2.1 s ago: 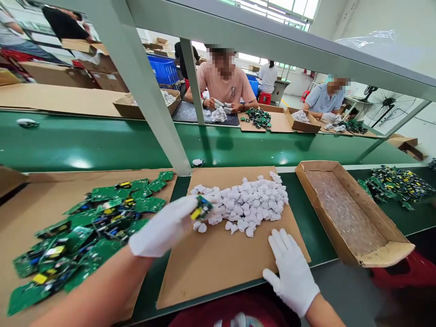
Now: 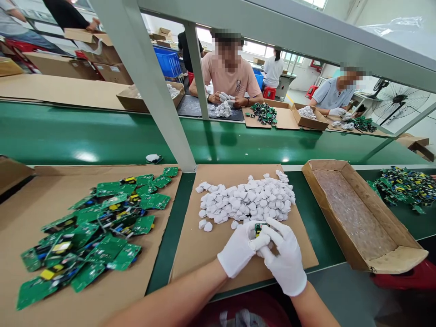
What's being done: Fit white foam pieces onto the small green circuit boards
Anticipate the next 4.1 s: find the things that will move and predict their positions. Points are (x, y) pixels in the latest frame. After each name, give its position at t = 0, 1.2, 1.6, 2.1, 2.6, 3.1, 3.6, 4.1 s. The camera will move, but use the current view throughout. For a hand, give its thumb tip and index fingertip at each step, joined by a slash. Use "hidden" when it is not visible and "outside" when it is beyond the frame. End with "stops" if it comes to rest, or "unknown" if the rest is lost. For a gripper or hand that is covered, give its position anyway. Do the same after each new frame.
small green circuit board: (259, 230) (268, 231) (262, 231) (269, 231) (269, 239) (269, 238) (268, 231) (269, 230)
white foam piece: hidden (265, 237) (264, 240) (270, 241) (275, 243) (275, 242) (271, 241) (271, 239)
left hand: (274, 237)/(269, 236) (264, 226)/(268, 235) (272, 233)/(274, 238) (268, 230)/(276, 235) (267, 237)/(273, 235) (269, 239)/(275, 231) (274, 235)/(280, 236) (271, 233)/(280, 230)
right hand: (265, 241)/(263, 227) (262, 244)/(268, 217) (264, 242)/(259, 232) (268, 234)/(266, 216) (269, 235)/(267, 218) (272, 233)/(270, 215) (268, 232)/(260, 222) (269, 231)/(261, 221)

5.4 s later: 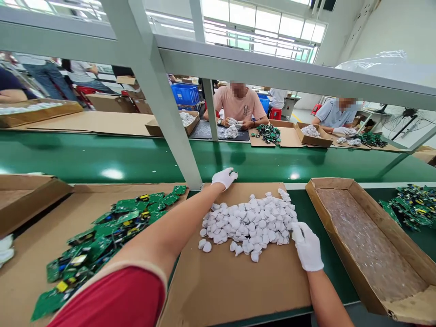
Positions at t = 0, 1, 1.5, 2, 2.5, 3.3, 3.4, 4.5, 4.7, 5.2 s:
small green circuit board: (232, 173) (87, 179) stops
small green circuit board: (179, 191) (178, 191) (189, 198) (254, 248) (251, 246) (252, 249) (252, 250) (256, 250) (255, 256) (250, 249)
left hand: (237, 173)/(235, 170) (185, 188)/(184, 184) (195, 195)/(201, 191) (258, 244)/(265, 239) (261, 250)/(267, 238) (263, 253)/(270, 239) (265, 255)/(272, 245) (262, 253)/(270, 254) (262, 254)/(271, 248) (264, 251)/(263, 259)
right hand: (293, 226)/(290, 226) (281, 276)/(283, 251) (280, 275)/(281, 250) (299, 262)/(297, 250) (271, 258)/(271, 245) (270, 257)/(267, 244) (269, 257)/(263, 249) (262, 261)/(270, 231) (263, 258)/(257, 247) (262, 262)/(277, 229)

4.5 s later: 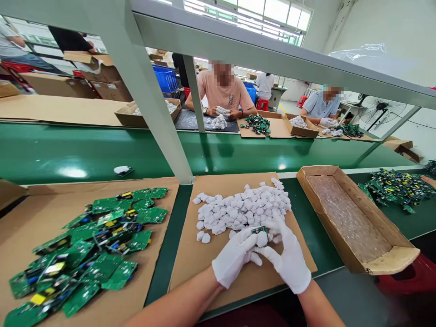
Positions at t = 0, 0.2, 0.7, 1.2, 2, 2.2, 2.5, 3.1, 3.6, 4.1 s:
small green circuit board: (260, 232) (259, 237) (256, 231) (259, 232) (254, 232) (263, 245) (261, 284) (276, 290) (275, 285) (272, 276)
white foam piece: (262, 239) (260, 238) (256, 237) (260, 238) (252, 235) (271, 264) outside outside outside outside
left hand: (262, 235)/(269, 236) (262, 236)/(270, 231) (265, 234)/(264, 241) (264, 234)/(269, 239) (259, 244)/(270, 239) (264, 249)/(272, 241) (264, 277)/(269, 268) (281, 305)/(284, 287) (279, 300)/(282, 292) (282, 290)/(286, 276)
right hand: (262, 243)/(268, 216) (263, 240)/(257, 232) (263, 244)/(275, 214) (259, 237)/(254, 222) (262, 233)/(253, 221) (272, 249)/(262, 225) (267, 283)/(260, 253) (282, 299)/(269, 259) (276, 287)/(265, 257) (276, 280)/(264, 256)

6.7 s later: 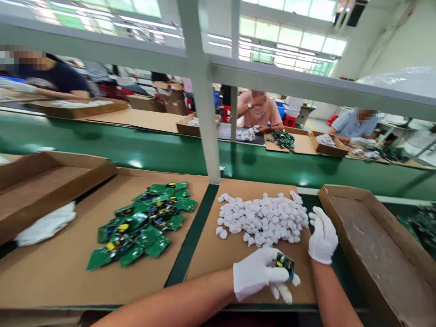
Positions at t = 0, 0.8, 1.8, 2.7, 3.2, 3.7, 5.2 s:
small green circuit board: (285, 265) (285, 263) (280, 259) (281, 254) (280, 253) stops
left hand: (293, 283)/(291, 288) (288, 273)/(289, 277) (287, 270)/(288, 275) (286, 259)/(288, 260) (287, 259)/(289, 264) (286, 258)/(287, 264) (284, 256)/(285, 254)

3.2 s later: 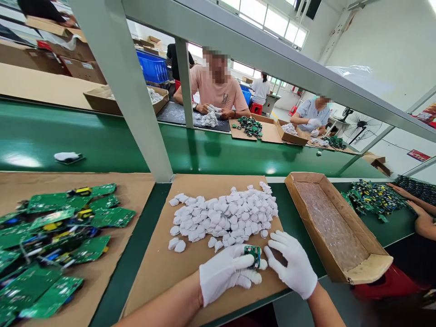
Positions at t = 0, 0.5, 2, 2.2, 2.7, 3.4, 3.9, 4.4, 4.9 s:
small green circuit board: (252, 256) (252, 256) (251, 252) (252, 250) (248, 243) stops
left hand: (260, 256)/(261, 259) (258, 256)/(260, 260) (257, 254)/(257, 250) (255, 253)/(258, 246) (255, 252)/(257, 233) (254, 246)/(258, 245) (255, 245)/(254, 251) (251, 244)/(254, 254) (245, 235)/(256, 246)
right hand: (275, 254)/(270, 243) (272, 214)/(276, 216) (275, 256)/(270, 246) (276, 256)/(275, 245) (262, 254)/(262, 248) (257, 250)/(253, 242) (255, 254)/(262, 228) (249, 251)/(250, 231) (248, 251)/(242, 241)

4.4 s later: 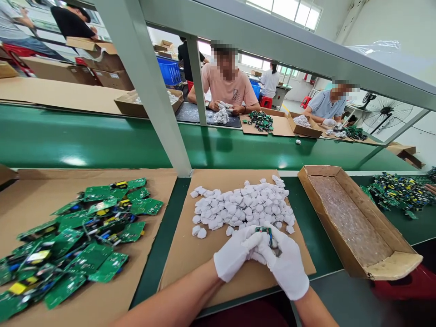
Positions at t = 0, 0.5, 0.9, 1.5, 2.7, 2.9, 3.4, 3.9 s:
left hand: (266, 234)/(269, 243) (259, 225)/(271, 236) (266, 233)/(264, 245) (273, 240)/(272, 253) (270, 236)/(277, 242) (274, 243)/(276, 242) (275, 249)/(273, 245) (269, 236)/(271, 242)
right hand: (264, 240)/(265, 222) (263, 241)/(257, 231) (266, 249)/(272, 220) (269, 237)/(261, 223) (268, 233)/(261, 220) stops

